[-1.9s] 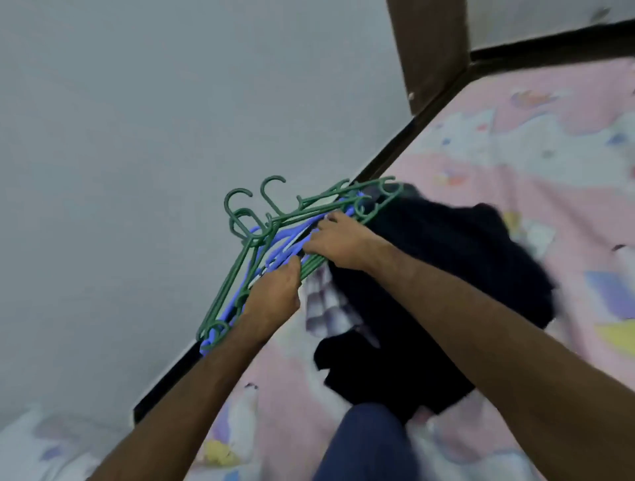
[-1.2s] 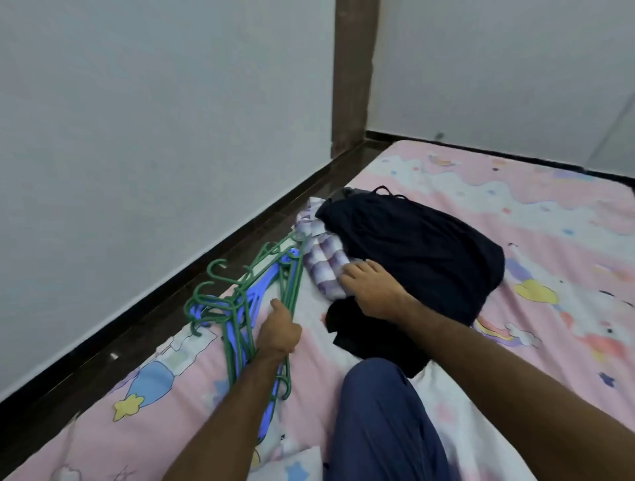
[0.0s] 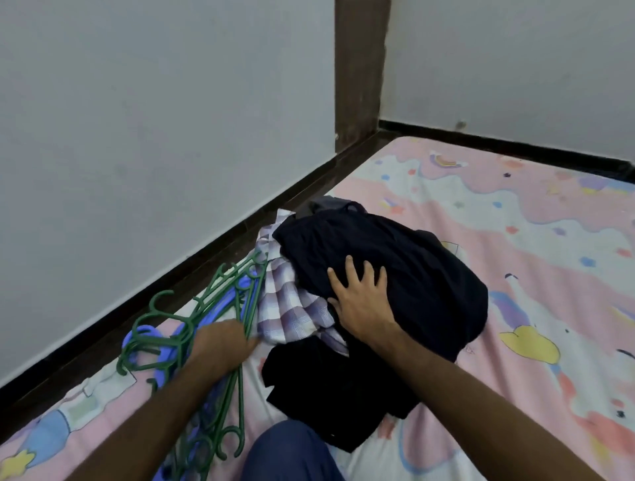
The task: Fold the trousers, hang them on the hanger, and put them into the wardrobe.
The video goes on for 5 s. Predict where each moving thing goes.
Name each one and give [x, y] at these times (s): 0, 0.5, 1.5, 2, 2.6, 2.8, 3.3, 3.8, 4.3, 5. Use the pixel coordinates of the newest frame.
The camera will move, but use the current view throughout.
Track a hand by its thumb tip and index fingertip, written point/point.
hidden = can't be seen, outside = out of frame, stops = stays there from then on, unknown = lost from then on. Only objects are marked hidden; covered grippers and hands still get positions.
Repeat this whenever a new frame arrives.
bunch of green and blue hangers: [193, 347] [208, 350] stops
navy trousers: [397, 273] [408, 278] [614, 302] [537, 356] [619, 460] [598, 428] [587, 443] [565, 421] [557, 422] [567, 476]
left hand: [259, 329]/[234, 324] [368, 252]/[361, 252] [443, 355]/[457, 322] [441, 395]/[472, 365] [445, 384]/[444, 355] [451, 396]/[444, 352] [397, 357]/[435, 336] [391, 345]/[426, 329] [402, 374]/[433, 337] [422, 396]/[448, 372]
right hand: [330, 305]/[335, 274] [443, 243]/[414, 243] outside [478, 422]/[490, 372] outside/[573, 463] [494, 393]/[496, 350] [570, 439]/[562, 449] outside [470, 406]/[468, 388] outside

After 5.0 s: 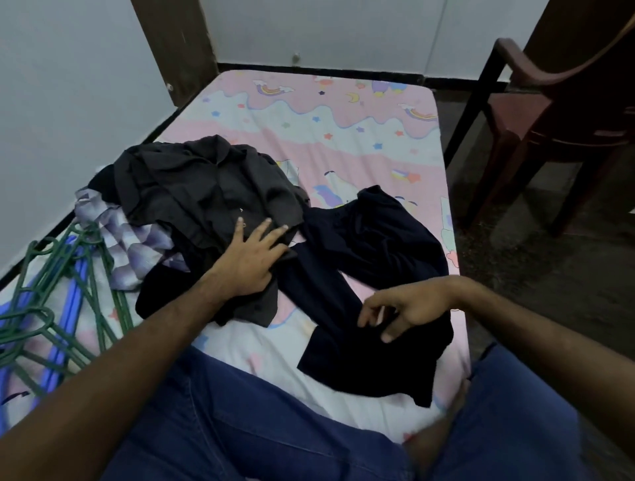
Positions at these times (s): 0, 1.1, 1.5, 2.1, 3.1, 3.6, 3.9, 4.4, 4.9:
navy trousers: [377, 288] [393, 258] [393, 258] [393, 258] [393, 258] [371, 284] [349, 314] [352, 288] [318, 97]
pile of grey, plaid and black clothes: [193, 213] [216, 218] [202, 189] [210, 151] [195, 146] [206, 154] stops
left hand: [262, 272]/[279, 249] [208, 213]/[146, 198] [212, 197]/[170, 182] [219, 174]/[194, 163] [215, 246]/[233, 225] [326, 224]/[316, 212] [319, 213]/[320, 230] [353, 209]/[357, 182] outside
right hand: [381, 335]/[363, 326] [254, 247]/[281, 193] [216, 224]/[253, 182] [234, 168]/[254, 144] [299, 219]/[282, 218] [378, 244]/[359, 220] [371, 276]/[361, 274] [397, 181]/[381, 166] outside

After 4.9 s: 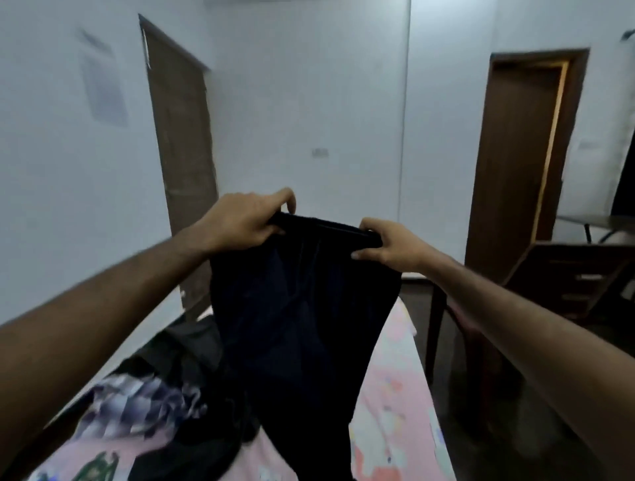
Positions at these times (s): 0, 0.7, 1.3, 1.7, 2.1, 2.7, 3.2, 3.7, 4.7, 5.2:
navy trousers: [303, 327] [312, 155] [292, 156] [299, 138] [297, 152] [294, 169] [297, 160] [301, 131] [336, 363] [334, 449]
left hand: [284, 226]/[289, 207] outside outside outside outside [256, 8]/outside outside outside [322, 248]/[318, 234] [301, 358]/[299, 342]
right hand: [353, 258]/[362, 245] outside outside outside outside outside outside outside [369, 239]/[367, 228] [366, 348]/[356, 332]

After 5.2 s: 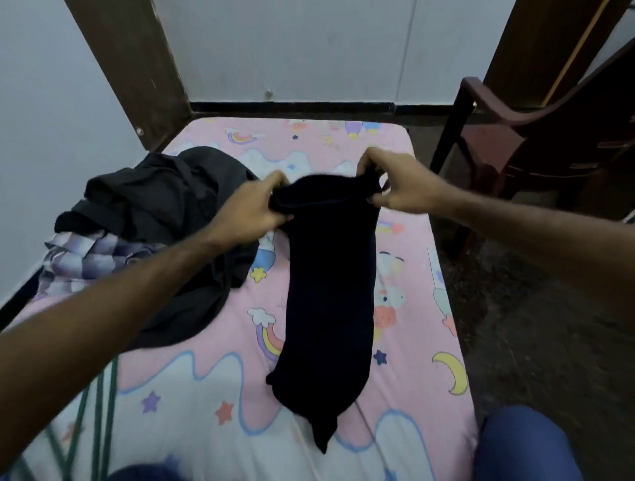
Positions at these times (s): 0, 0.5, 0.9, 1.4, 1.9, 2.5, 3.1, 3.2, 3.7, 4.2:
navy trousers: [327, 293] [322, 315] [324, 320] [326, 340] [326, 342] [326, 350] [321, 354] [320, 356] [320, 347] [320, 361]
left hand: [287, 216]/[283, 195] [278, 344]/[278, 333] [302, 347]/[312, 351] [293, 397]/[301, 392] [305, 433]/[310, 409] [300, 412]/[315, 389] [278, 472]/[292, 452] [275, 465]/[282, 459] [288, 309]/[295, 317] [304, 305]/[318, 318]
right hand: [375, 200]/[363, 178] [365, 356]/[361, 335] [355, 327]/[353, 342] [356, 382]/[352, 382] [351, 413]/[339, 399] [369, 394]/[346, 414] [341, 449]/[332, 435] [347, 467]/[345, 468] [370, 274]/[367, 280] [346, 291]/[332, 299]

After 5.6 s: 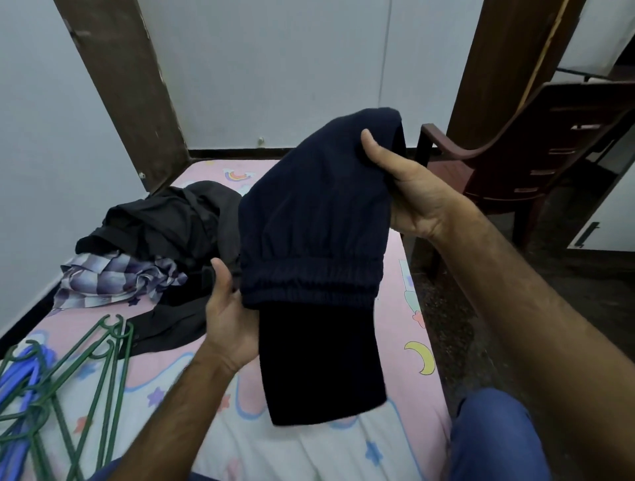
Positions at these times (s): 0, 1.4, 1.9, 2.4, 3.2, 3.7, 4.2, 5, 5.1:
navy trousers: [317, 263] [321, 274] [323, 291] [324, 292] [327, 288] [327, 303] [325, 296] stops
left hand: [232, 249]/[284, 249] [308, 294]/[315, 303] [281, 353]/[281, 355] [308, 299]/[315, 279] [304, 259]/[312, 245] [293, 386]/[315, 357] [201, 371]/[203, 363] [28, 472]/[8, 462] [10, 472]/outside
right hand: [359, 142]/[333, 158] [331, 290]/[324, 300] [367, 371]/[373, 382] [340, 305]/[331, 278] [359, 261]/[349, 245] [358, 386]/[344, 354] [299, 352]/[300, 341] [165, 399]/[163, 395] [156, 400]/[160, 395]

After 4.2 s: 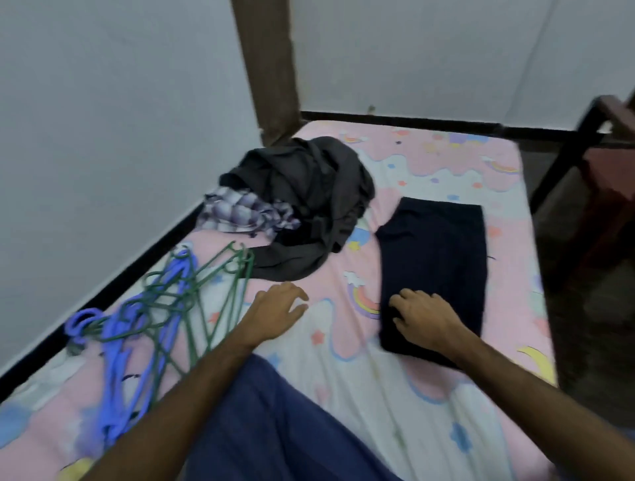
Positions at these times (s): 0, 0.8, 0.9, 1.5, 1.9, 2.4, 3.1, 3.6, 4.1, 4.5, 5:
green plastic hanger: hidden [173, 333] [170, 327] [187, 304] [291, 290] [415, 320] [416, 330] [427, 299] [432, 264] stops
left hand: [305, 305]/[305, 300] [177, 338]/[166, 327] [169, 334]/[160, 329] [162, 287]/[161, 289] [266, 266]/[271, 271] [380, 320]/[396, 298] [401, 321]/[422, 313] [413, 287]/[429, 283] [412, 268]/[423, 261] [410, 242]/[413, 239] [422, 257]/[430, 243]
right hand: [395, 316]/[396, 307] [272, 319]/[270, 316] [266, 317]/[268, 315] [255, 282]/[259, 254] [340, 274]/[347, 280] [482, 328]/[487, 352] [475, 339]/[482, 358] [489, 311]/[492, 333] [479, 273]/[484, 292] stops

